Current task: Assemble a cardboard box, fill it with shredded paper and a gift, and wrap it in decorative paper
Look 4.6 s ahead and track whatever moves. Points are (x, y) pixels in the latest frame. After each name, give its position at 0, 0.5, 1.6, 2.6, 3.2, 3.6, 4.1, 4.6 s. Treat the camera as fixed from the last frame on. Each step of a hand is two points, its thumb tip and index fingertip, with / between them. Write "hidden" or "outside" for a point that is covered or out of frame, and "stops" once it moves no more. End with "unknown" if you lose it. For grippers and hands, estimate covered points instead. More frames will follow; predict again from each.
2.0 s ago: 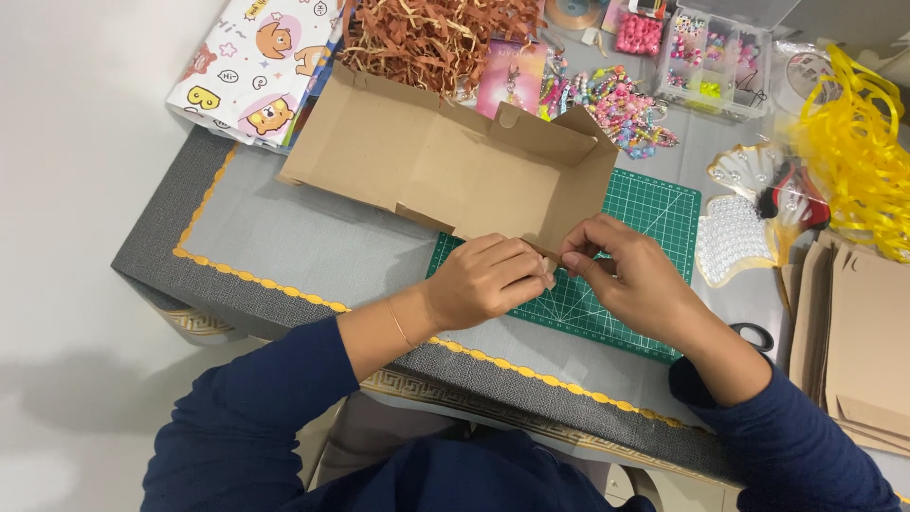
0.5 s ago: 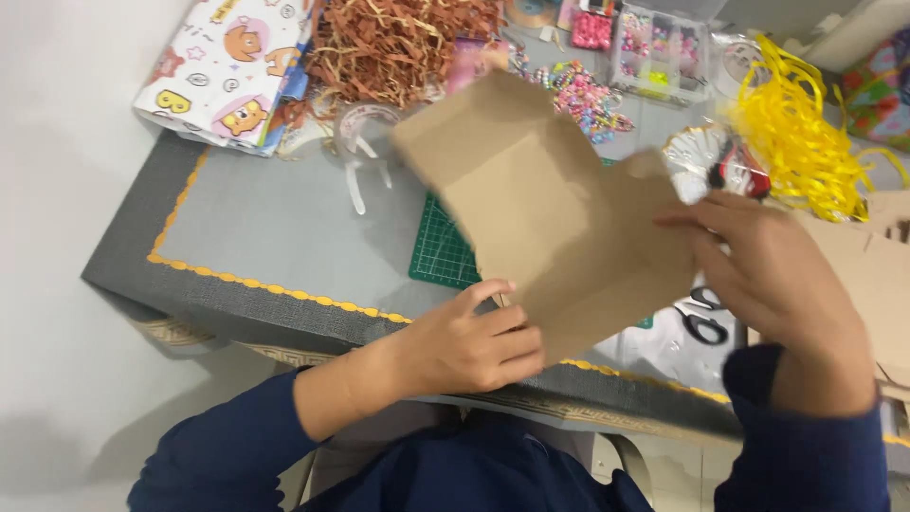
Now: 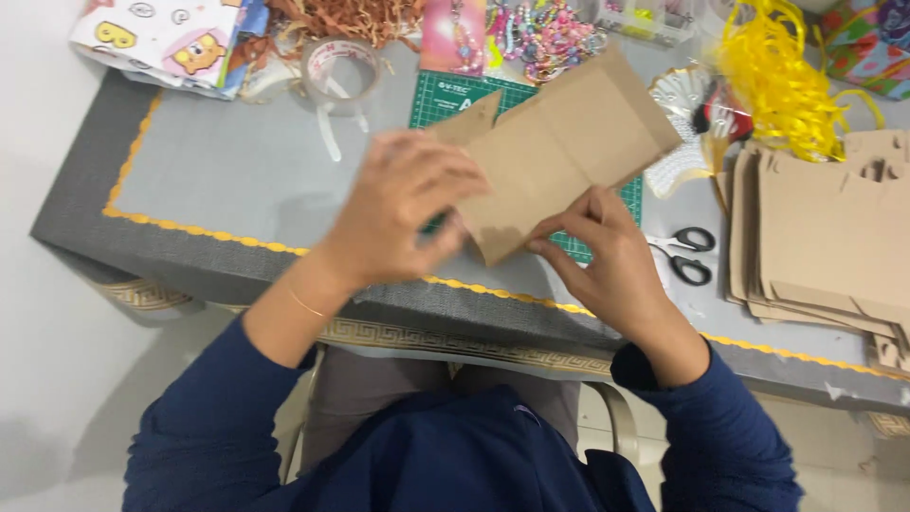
brown cardboard box: (547, 159) (566, 124) (563, 114) (562, 113) (551, 122) (554, 127) (542, 117) (544, 124)
left hand: (465, 216)/(487, 191) (467, 146)/(446, 149) (498, 179)/(495, 175) (504, 205)/(503, 180) (485, 198)/(485, 150) (519, 183)/(514, 186) (533, 187)/(516, 200) (532, 194)/(510, 212)
right hand: (531, 242)/(533, 230) (546, 199)/(553, 197) (512, 190)/(511, 205) (510, 194)/(510, 185) (583, 219)/(585, 178) (579, 201)/(582, 195) (540, 185)/(538, 185) (539, 183)/(533, 186)

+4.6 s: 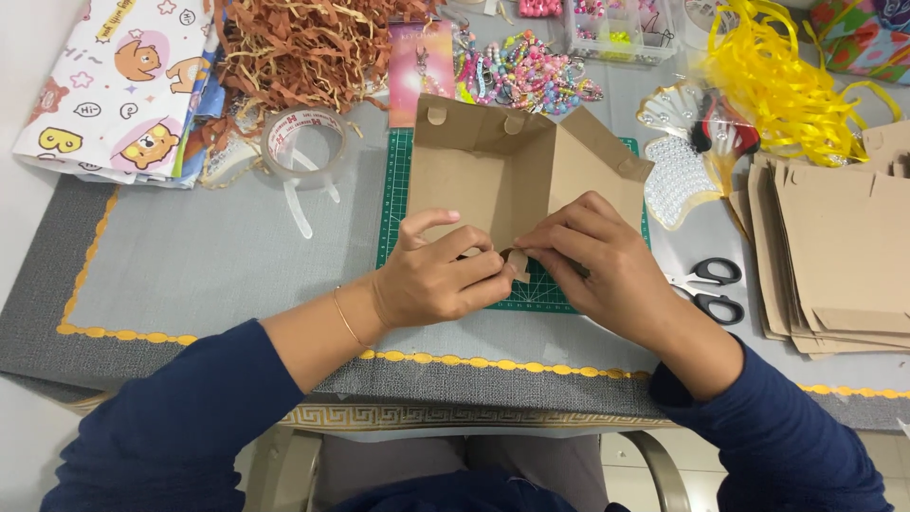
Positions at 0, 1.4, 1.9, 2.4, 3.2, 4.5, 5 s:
brown cardboard box: (523, 178) (511, 186) (538, 228) (504, 188) (506, 186) (516, 183) (515, 210)
left hand: (521, 257)/(500, 277) (348, 100)/(368, 94) (446, 244)/(484, 226) (489, 259)/(484, 253) (491, 235)/(480, 231) (425, 288)/(441, 201) (443, 291)/(446, 287)
right hand: (529, 241)/(522, 245) (608, 227)/(562, 234) (566, 348)/(562, 290) (557, 275)/(554, 269) (526, 265)/(517, 275) (557, 233)/(548, 229) (568, 288)/(558, 246)

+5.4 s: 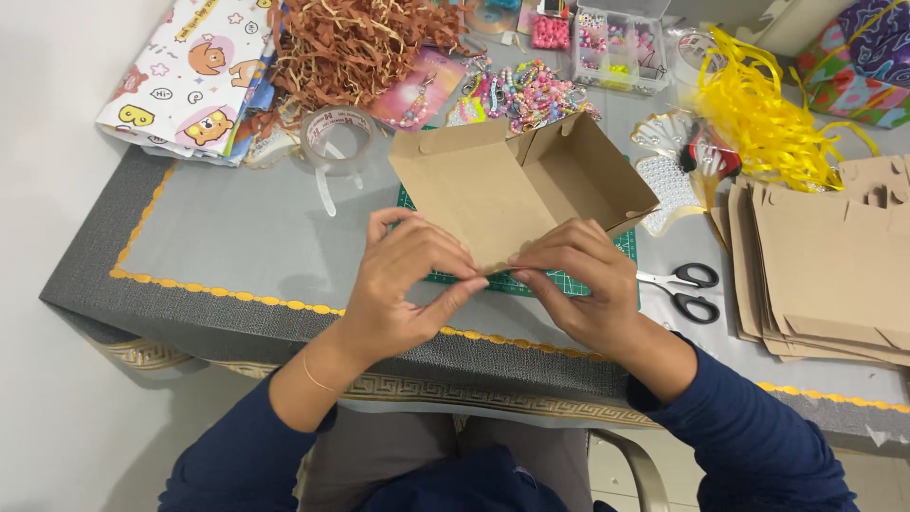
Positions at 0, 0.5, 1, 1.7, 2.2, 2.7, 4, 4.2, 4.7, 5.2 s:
brown cardboard box: (519, 192) (529, 187) (528, 190) (537, 238) (568, 242) (570, 249) (597, 250) (589, 201) (550, 211) (544, 223)
left hand: (488, 283)/(474, 283) (498, 279)/(487, 272) (501, 283)/(494, 274) (416, 226)/(443, 237) (585, 333)/(569, 326) (561, 358)/(577, 373) (500, 335)/(509, 276) (512, 349)/(525, 323) (515, 285)/(524, 210) (379, 20)/outside
right hand: (515, 270)/(511, 266) (517, 271)/(508, 282) (513, 272)/(505, 280) (606, 326)/(601, 331) (671, 362)/(649, 311) (619, 361)/(613, 351) (775, 337)/(737, 330) (763, 209)/(735, 205) (611, 223)/(622, 174) (483, 85)/(482, 42)

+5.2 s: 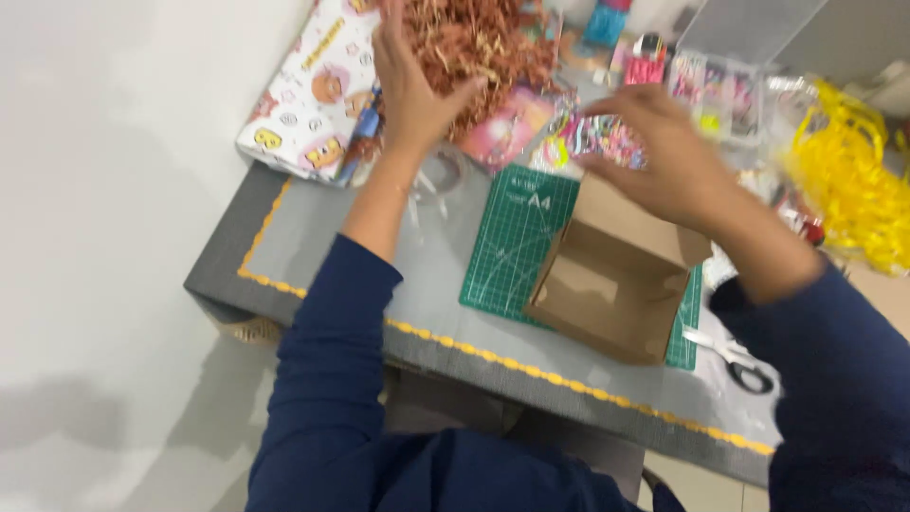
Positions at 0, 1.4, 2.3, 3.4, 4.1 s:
handful of brown shredded paper: hidden (468, 49) (722, 105) (610, 274) (603, 273)
left hand: (487, 76)/(397, 4) (490, 101)/(415, 21) (455, 130)/(462, 113) (593, 300)/(592, 286) (564, 321)/(586, 325)
right hand: (580, 160)/(583, 116) (504, 59)/(478, 45) (840, 112)/(831, 150) (614, 299)/(601, 296) (601, 306)/(582, 269)

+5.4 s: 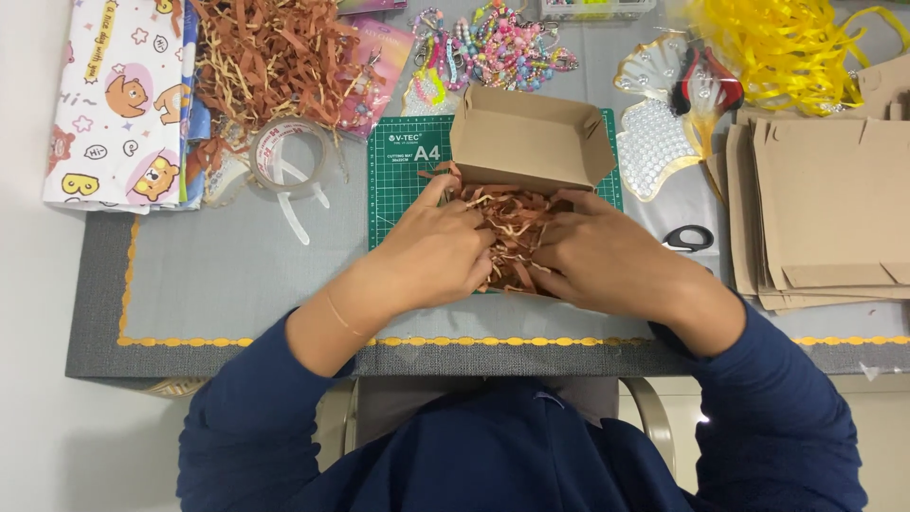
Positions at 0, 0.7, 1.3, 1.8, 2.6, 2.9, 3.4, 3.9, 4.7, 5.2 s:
handful of brown shredded paper: (512, 235) (492, 230) (517, 257) stops
pink packaged bead charm: (374, 78) (374, 78) (374, 78) (374, 78) (374, 78) (369, 78) (463, 49) (525, 219) (512, 232) (510, 223)
left hand: (489, 255)/(476, 251) (453, 198)/(458, 174) (412, 173)/(422, 173) (472, 213)/(542, 194) (382, 53)/(400, 26) (390, 20)/(386, 25) outside (467, 197)/(460, 159) (465, 223)/(452, 220) (458, 195)/(459, 194)
right hand: (526, 275)/(543, 266) (509, 264)/(511, 264) (571, 174)/(571, 176) (574, 180)/(571, 177) (558, 210)/(544, 203) (578, 193)/(565, 186) (602, 144)/(599, 102) (591, 204)/(593, 190) (555, 235)/(575, 245) (474, 282)/(461, 275)

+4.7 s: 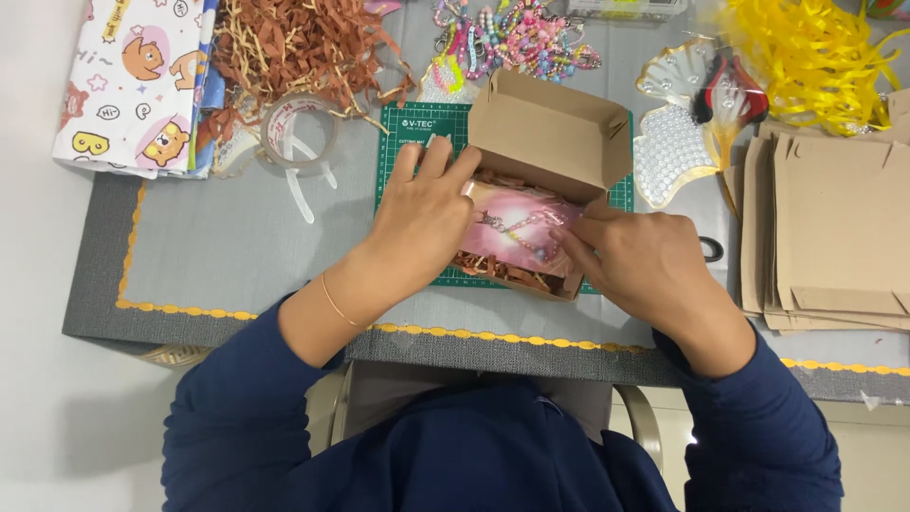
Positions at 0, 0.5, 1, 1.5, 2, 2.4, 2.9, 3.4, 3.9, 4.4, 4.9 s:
brown cardboard box: (537, 182) (537, 182) (537, 182) (524, 187) (531, 224) (518, 230) (520, 225) (524, 224) (516, 188) stops
left hand: (471, 214)/(458, 210) (466, 184)/(467, 184) (455, 193)/(468, 173) (469, 124)/(459, 107) (438, 195)/(455, 156) (419, 257)/(460, 214) (444, 287)/(433, 232) (462, 276)/(458, 241) (493, 266)/(506, 244) (671, 402)/(675, 398) (675, 455)/(661, 452)
right hand: (561, 234)/(581, 246) (474, 274)/(462, 265) (478, 274)/(465, 273) (638, 124)/(635, 127) (636, 229)/(595, 187) (591, 305)/(583, 259) (583, 294)/(575, 272) (579, 288)/(578, 264) (617, 244)/(602, 192) (793, 53)/(810, 42) (890, 112)/(900, 115)

